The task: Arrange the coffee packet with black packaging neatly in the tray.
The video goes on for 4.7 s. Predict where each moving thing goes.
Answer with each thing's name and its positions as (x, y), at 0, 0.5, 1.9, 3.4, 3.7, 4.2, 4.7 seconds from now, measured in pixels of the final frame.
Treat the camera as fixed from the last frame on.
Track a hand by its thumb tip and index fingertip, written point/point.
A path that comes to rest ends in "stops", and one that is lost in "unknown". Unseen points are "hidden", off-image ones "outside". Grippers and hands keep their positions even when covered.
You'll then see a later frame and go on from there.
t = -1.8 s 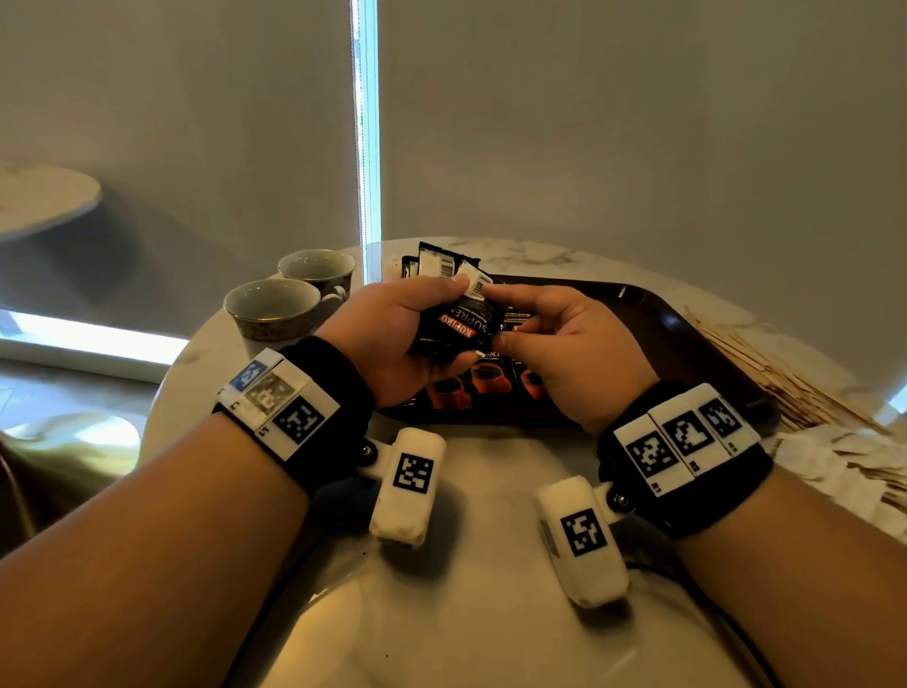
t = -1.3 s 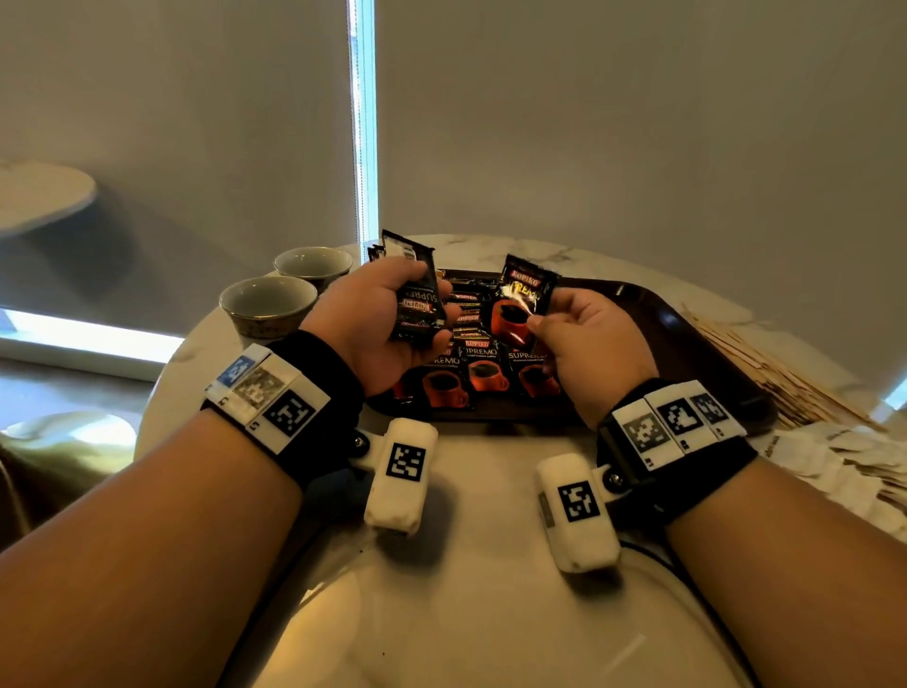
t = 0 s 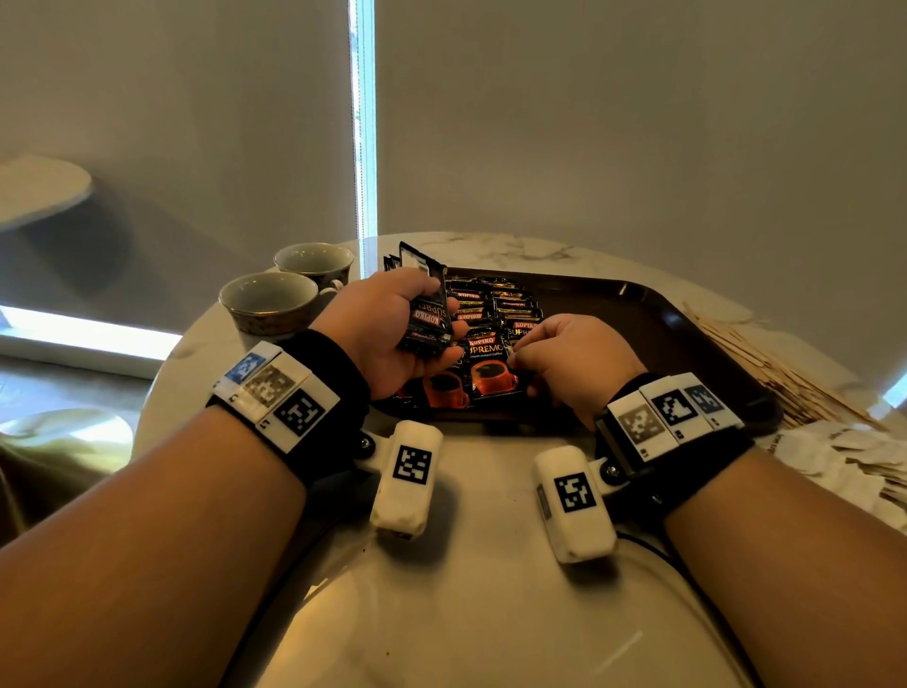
black coffee packet: (427, 301) (424, 300) (490, 302) (541, 376) stops
black coffee packet: hidden hidden (443, 330) (427, 303) (426, 300) (467, 297) (525, 293)
left hand: (438, 283)/(452, 296) (437, 283)/(450, 295) (467, 301)/(478, 305) (428, 266)/(452, 260) (422, 269)/(460, 260) (455, 284)/(467, 288) (439, 255)/(453, 259)
right hand: (510, 360)/(514, 353) (510, 358)/(516, 351) (507, 326)/(489, 289) (548, 344)/(536, 332) (549, 333)/(541, 320) (506, 338)/(479, 286) (542, 282)/(532, 267)

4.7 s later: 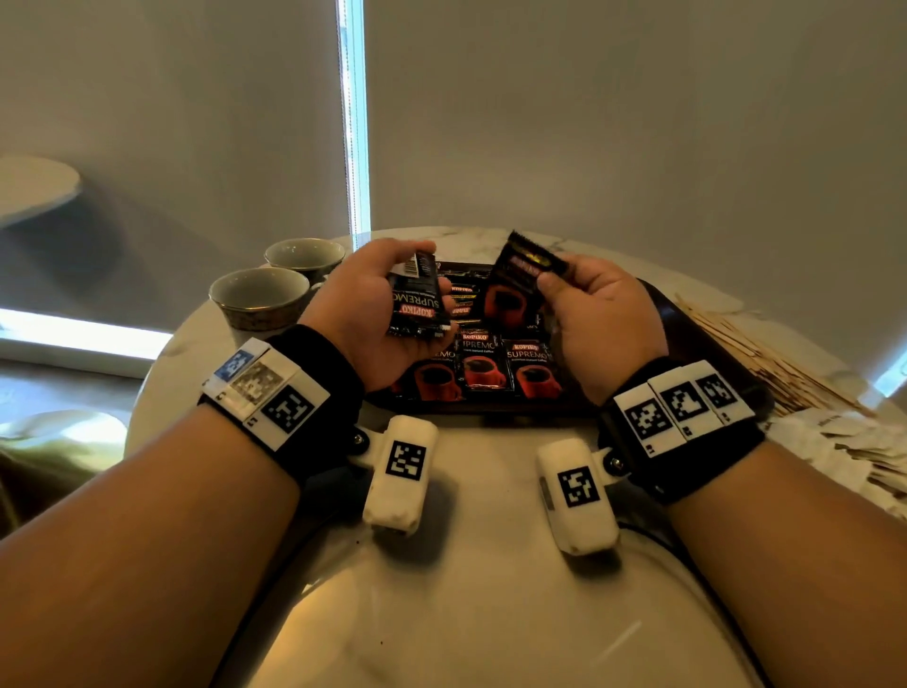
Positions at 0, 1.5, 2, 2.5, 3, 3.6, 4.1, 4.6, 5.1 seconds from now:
black coffee packet: (516, 285) (487, 371) stops
black coffee packet: (417, 295) (407, 287) (417, 298) (445, 291) (498, 270) (542, 360) (538, 373) stops
left hand: (430, 249)/(444, 253) (398, 252)/(431, 240) (412, 262)/(443, 254) (425, 278)/(453, 256) (451, 265)/(461, 269) (431, 258)/(450, 256) (427, 258)/(449, 258) (416, 261)/(444, 254) (422, 283)/(455, 258)
right hand: (534, 274)/(523, 259) (491, 343)/(498, 322) (492, 339)/(498, 322) (505, 322)/(496, 277) (521, 277)/(505, 261) (559, 323)/(547, 318) (537, 336)/(537, 330) (540, 335)/(534, 334) (547, 303)/(538, 279)

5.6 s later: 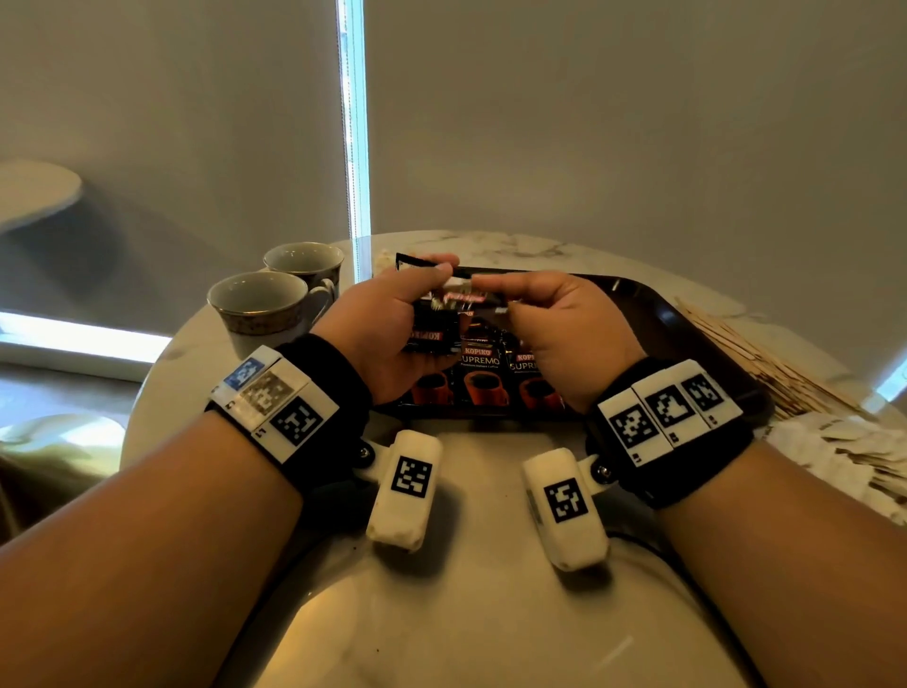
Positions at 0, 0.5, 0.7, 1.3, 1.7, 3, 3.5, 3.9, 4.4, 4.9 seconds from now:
black coffee packet: (462, 298) (482, 280) (470, 274) (493, 279) (474, 315) hidden hidden hidden hidden (470, 320)
black coffee packet: hidden (421, 292) (412, 289) (380, 275) (383, 275) (420, 295) (439, 307) (444, 324) (486, 281) (541, 273)
black coffee packet: hidden hidden hidden hidden hidden (390, 254) (407, 264) (421, 271) (421, 293) (402, 280)
left hand: (446, 273)/(460, 266) (460, 297)/(460, 262) (447, 289)/(449, 251) (374, 229)/(392, 224) (372, 232)/(392, 224) (425, 279)/(428, 242) (430, 293)/(443, 254) (437, 294)/(457, 260) (452, 278)/(450, 260) (403, 268)/(417, 266)
right hand: (494, 308)/(474, 282) (500, 285)/(501, 270) (491, 310)/(509, 290) (515, 297)/(514, 279) (504, 326)/(497, 312) (474, 311)/(441, 280) (475, 305)/(464, 276) (474, 327)/(462, 303) (509, 288)/(512, 290) (560, 289)/(562, 280)

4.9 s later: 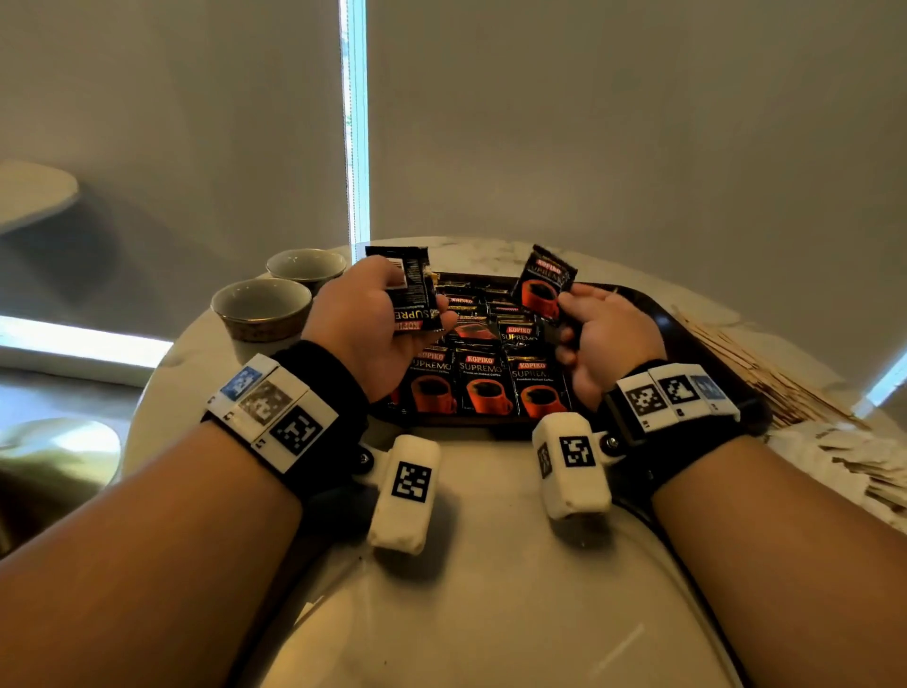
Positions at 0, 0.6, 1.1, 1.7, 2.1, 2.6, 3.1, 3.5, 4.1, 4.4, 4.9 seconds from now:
black coffee packet: (543, 282) (523, 324) (521, 328) stops
black coffee packet: (405, 288) (395, 279) (395, 278) (394, 280) (395, 280) (395, 283) (434, 285) (485, 285) (475, 285) (487, 285) (424, 293)
left hand: (407, 276)/(420, 274) (393, 268)/(404, 262) (390, 267)/(400, 262) (390, 267)/(400, 261) (389, 269)/(403, 263) (392, 273)/(403, 266) (434, 280)/(432, 265) (449, 250)/(457, 281) (451, 282)/(438, 261) (455, 313)/(456, 280) (403, 304)/(410, 282)
right hand: (561, 298)/(563, 288) (536, 316)/(537, 317) (536, 312)/(537, 324) (550, 304)/(537, 330) (552, 304)/(538, 330) (555, 284)/(545, 304) (528, 273)/(527, 265) (499, 303)/(498, 284) (497, 301)/(500, 285) (506, 294)/(506, 279) (554, 273)/(538, 274)

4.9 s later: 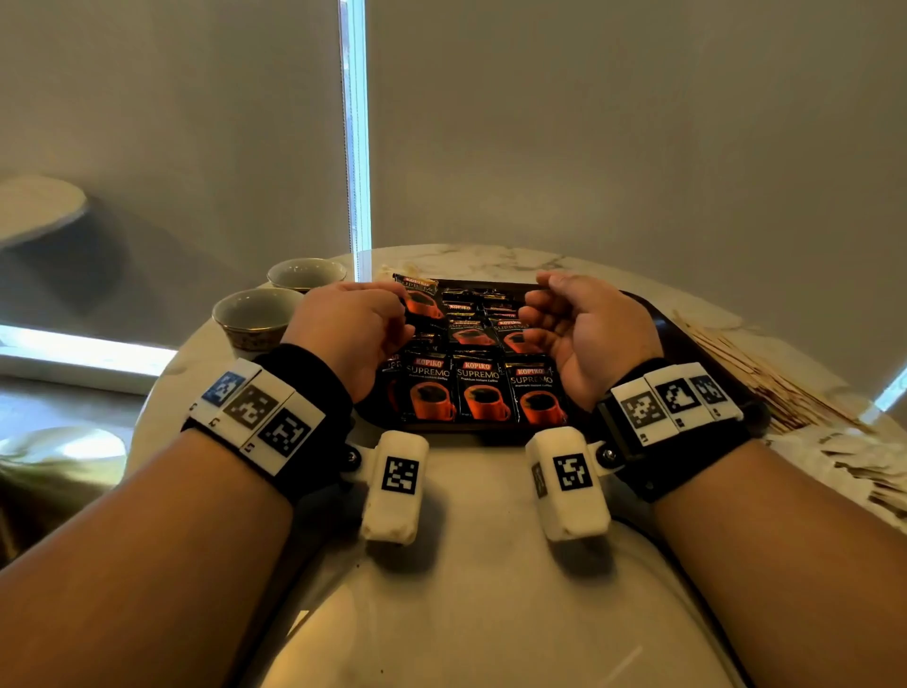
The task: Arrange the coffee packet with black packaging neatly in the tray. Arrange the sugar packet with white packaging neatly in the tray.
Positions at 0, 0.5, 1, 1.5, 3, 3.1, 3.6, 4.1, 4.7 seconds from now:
black coffee packet: (421, 301) (417, 320) (419, 329) hidden hidden hidden (421, 325) stops
bunch of white sugar packets: (843, 472) (843, 472) (843, 472) (843, 472) (843, 472) (843, 472) (843, 472) (830, 519) (800, 511)
left hand: (401, 312)/(408, 290) (395, 322)/(396, 297) (395, 321)/(395, 303) (432, 301)/(442, 309) (457, 263)/(469, 269) (495, 252)/(504, 258) (695, 319)/(699, 325) (681, 332)/(695, 345) (663, 323)/(681, 344)
right hand: (551, 279)/(536, 280) (550, 279)/(534, 279) (554, 277)/(534, 279) (577, 282)/(572, 290) (580, 252)/(560, 269) (600, 233)/(579, 247) (812, 430)/(770, 415) (882, 584)/(731, 461) (840, 584)/(723, 461)

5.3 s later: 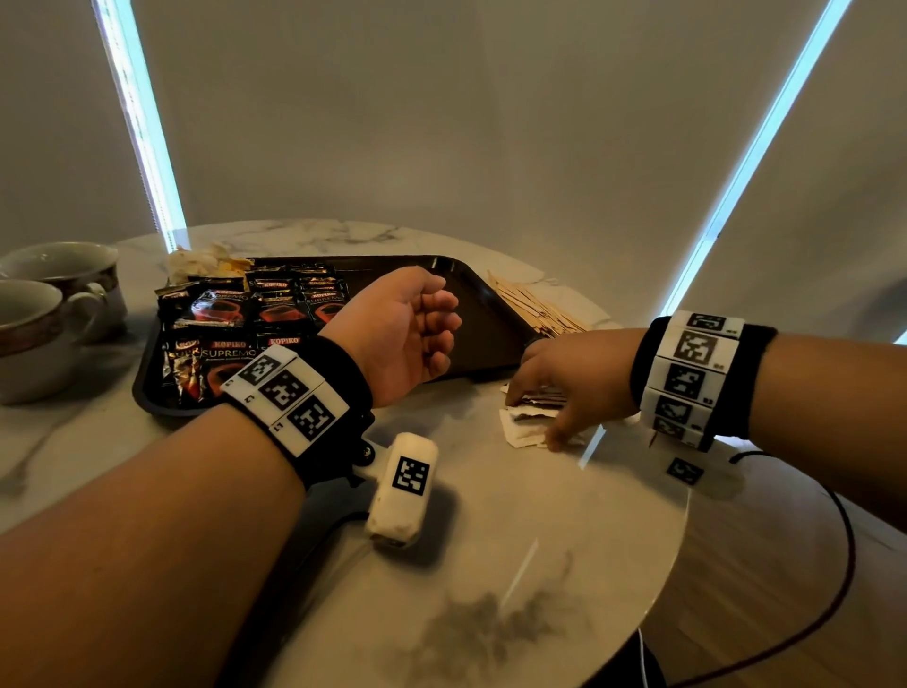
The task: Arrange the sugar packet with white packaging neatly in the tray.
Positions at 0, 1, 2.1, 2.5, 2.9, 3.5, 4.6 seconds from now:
bunch of white sugar packets: (536, 414) (528, 399) (448, 308) (436, 277) (445, 282) (449, 290) (437, 294)
left hand: (442, 288)/(456, 305) (445, 292)/(457, 313) (463, 288)/(492, 296) (432, 243)/(490, 268) (433, 243)/(488, 264) (440, 292)/(490, 291) (434, 282)/(460, 279)
right hand: (540, 446)/(503, 402) (539, 413)/(514, 402) (432, 371)/(419, 237) (427, 323)/(412, 244) (406, 283)/(416, 257) (435, 299)/(433, 244) (423, 322)/(417, 271)

